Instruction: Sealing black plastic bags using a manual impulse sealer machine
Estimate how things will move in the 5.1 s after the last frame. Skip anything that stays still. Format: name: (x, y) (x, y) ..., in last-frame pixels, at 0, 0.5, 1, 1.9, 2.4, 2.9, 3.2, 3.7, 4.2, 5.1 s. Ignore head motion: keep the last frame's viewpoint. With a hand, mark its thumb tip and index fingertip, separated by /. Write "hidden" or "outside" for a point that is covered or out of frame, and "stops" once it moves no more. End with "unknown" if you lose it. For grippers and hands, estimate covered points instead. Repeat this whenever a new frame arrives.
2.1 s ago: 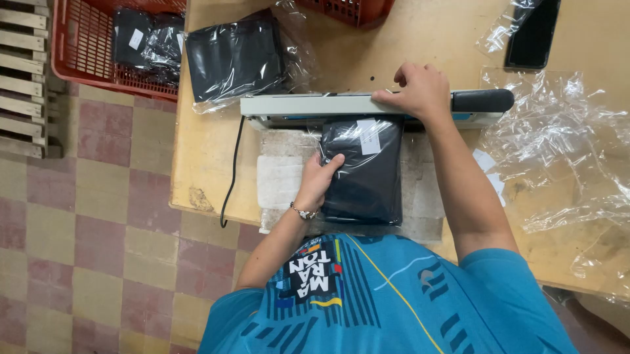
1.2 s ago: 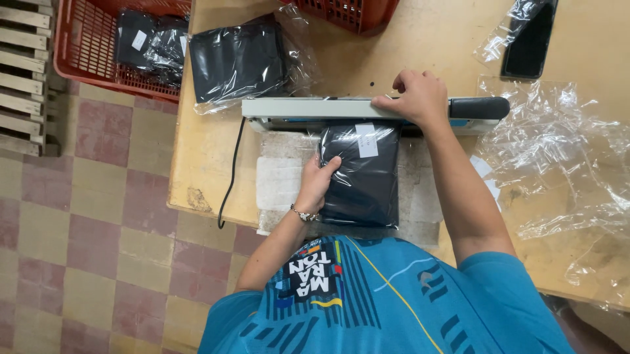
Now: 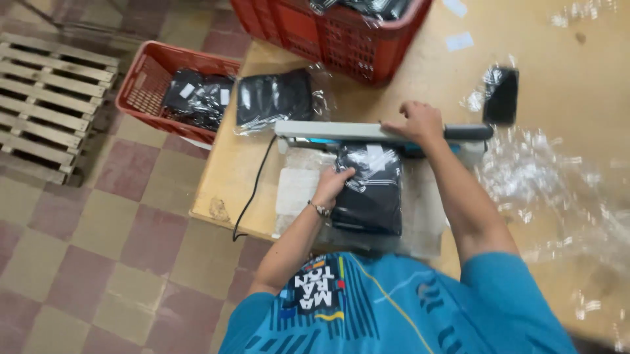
grey impulse sealer with black-handled lever: (382, 133) (385, 128) (378, 136) (387, 137) (386, 136) (391, 137) (393, 135) (394, 136) (402, 114) (377, 134)
right hand: (383, 126)/(401, 114) (382, 109)/(403, 109) (380, 123)/(401, 124) (377, 128)/(401, 129) (375, 128)/(399, 125) (376, 127)/(402, 125) (378, 127)/(405, 127) (380, 127)/(405, 127) (389, 88)/(397, 89) (378, 126)/(396, 125)

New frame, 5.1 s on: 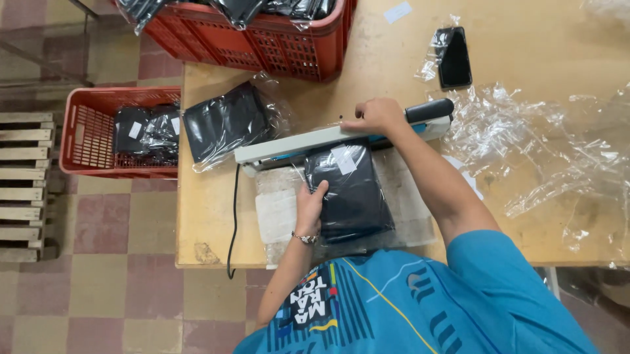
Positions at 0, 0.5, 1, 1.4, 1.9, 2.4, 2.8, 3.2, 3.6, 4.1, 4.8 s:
grey impulse sealer with black-handled lever: (343, 134) (332, 139) (332, 138) (339, 137) (341, 139) (333, 138) (334, 137) (333, 137) (339, 120) (342, 129) (349, 116)
clear packet of black bags: (348, 193) (345, 194) (346, 193) (348, 192) (350, 192) (346, 190) (348, 189) (348, 191) (353, 188) (358, 190) (375, 216)
left hand: (326, 178)/(321, 176) (322, 179)/(316, 177) (320, 176)/(316, 176) (325, 177)/(318, 181) (326, 176)/(320, 180) (312, 171)/(318, 176) (323, 181)/(318, 174) (324, 181)/(320, 175) (331, 181)/(327, 177) (337, 184)/(333, 178) (297, 197)/(327, 183)
right hand: (341, 128)/(359, 118) (341, 128)/(360, 115) (342, 129)/(359, 114) (342, 128)/(359, 113) (342, 124)/(361, 115) (355, 96)/(359, 92) (362, 98)/(363, 92) (358, 101)/(360, 97) (343, 84)/(351, 88) (345, 106)/(360, 107) (376, 203)/(375, 192)

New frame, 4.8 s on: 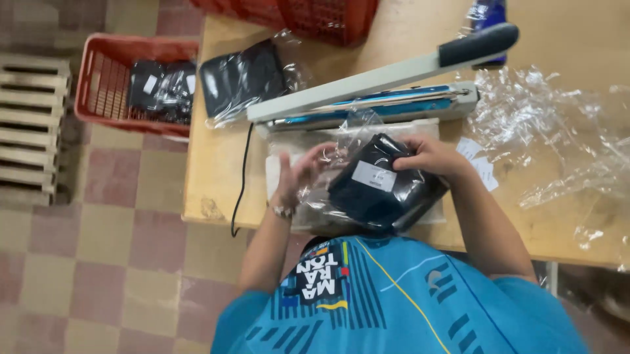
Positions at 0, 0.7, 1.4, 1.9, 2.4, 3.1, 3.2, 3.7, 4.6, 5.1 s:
clear packet of black bags: (382, 184) (389, 184) (286, 204) (151, 84) stops
clear packet of black bags: (243, 81) (243, 81) (243, 81) (243, 81) (246, 71) (233, 60) (235, 59) (380, 170) (396, 168) (380, 185)
left hand: (305, 155)/(337, 147) (322, 137)/(316, 140) (218, 230)/(203, 213) (116, 242)/(123, 242) (226, 83)/(204, 61) (203, 64)/(191, 50) (200, 71)/(189, 55) (359, 212)/(365, 206) (377, 134)/(380, 112) (359, 134)/(353, 126)
right hand: (385, 170)/(385, 159) (330, 195)/(341, 149) (284, 188)/(282, 173) unknown

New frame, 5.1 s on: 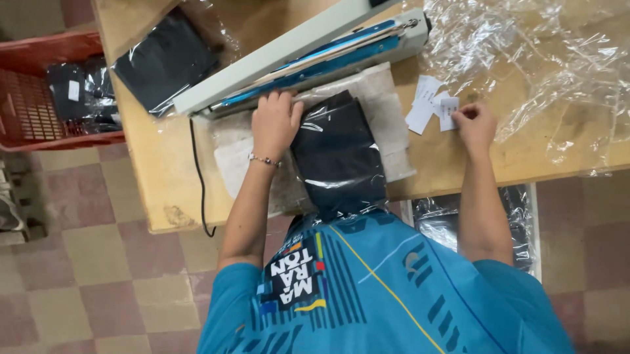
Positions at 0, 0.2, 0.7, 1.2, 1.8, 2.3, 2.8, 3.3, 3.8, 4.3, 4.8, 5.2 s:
grey impulse sealer with black-handled lever: (295, 51) (295, 51) (295, 51) (295, 51) (295, 51) (295, 51) (295, 51) (295, 51) (295, 51) (295, 51) (314, 60) (313, 65)
clear packet of black bags: (338, 155) (340, 155) (338, 157) (342, 166) (341, 167) (335, 186) (322, 198) (323, 156) (322, 137) stops
small white paper label: (448, 112) (454, 105) (470, 97) (318, 87) (334, 147) (331, 189) (315, 206) (310, 133) (306, 107) (302, 101) (306, 102) (308, 102)
left hand: (302, 105)/(294, 97) (306, 111)/(295, 101) (304, 107)/(294, 101) (322, 117)/(319, 119) (294, 112)/(296, 110) (274, 172)/(277, 165) (243, 167)/(228, 154) (257, 121)/(250, 122) (254, 105)/(246, 105) (296, 108)/(288, 97) (345, 108)/(328, 75) (342, 107)/(325, 73)
right hand: (452, 116)/(460, 112) (459, 112)/(462, 108) (475, 106)/(477, 99) (337, 81)/(332, 81) (331, 88)/(351, 105) (386, 138)/(385, 129) (369, 130)/(361, 106) (340, 65)/(336, 55) (337, 35)/(345, 38) (334, 56)/(340, 57) (297, 26)/(324, 26) (300, 37)/(324, 28)

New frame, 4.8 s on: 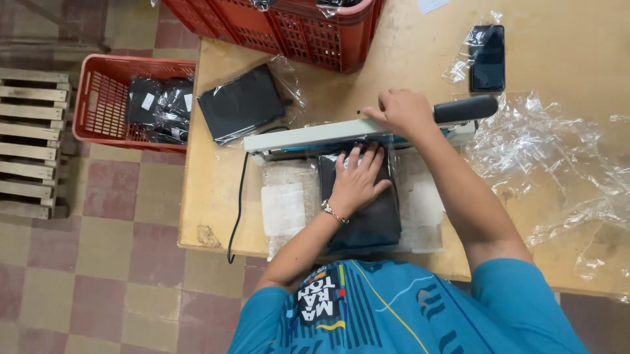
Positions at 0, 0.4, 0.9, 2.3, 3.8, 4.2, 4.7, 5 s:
left hand: (390, 181)/(381, 150) (388, 180)/(380, 148) (320, 123)/(312, 119) (319, 120)/(316, 122) (404, 189)/(400, 164) (336, 195)/(326, 192) (327, 191)/(321, 197) (337, 185)/(325, 196)
right hand: (366, 107)/(387, 111) (365, 114)/(386, 110) (383, 113)/(387, 111) (386, 98)/(386, 96) (363, 122)/(384, 112) (363, 125)/(382, 108) stops

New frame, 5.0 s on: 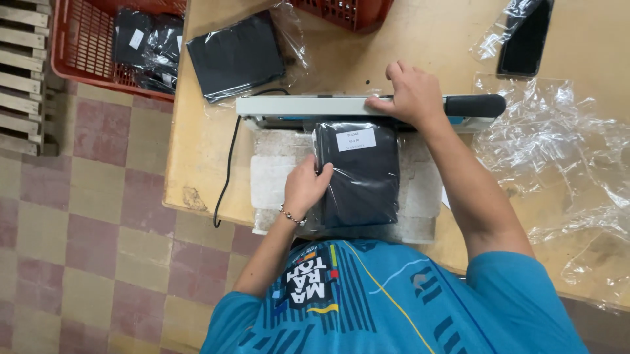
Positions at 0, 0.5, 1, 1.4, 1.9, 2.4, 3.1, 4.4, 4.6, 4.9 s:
left hand: (329, 165)/(315, 175) (341, 158)/(334, 161) (338, 156)/(331, 154) (334, 157)/(328, 154) (331, 153)/(327, 156) (329, 155)/(325, 155) (325, 156)/(324, 155) (320, 155)/(319, 154) stops

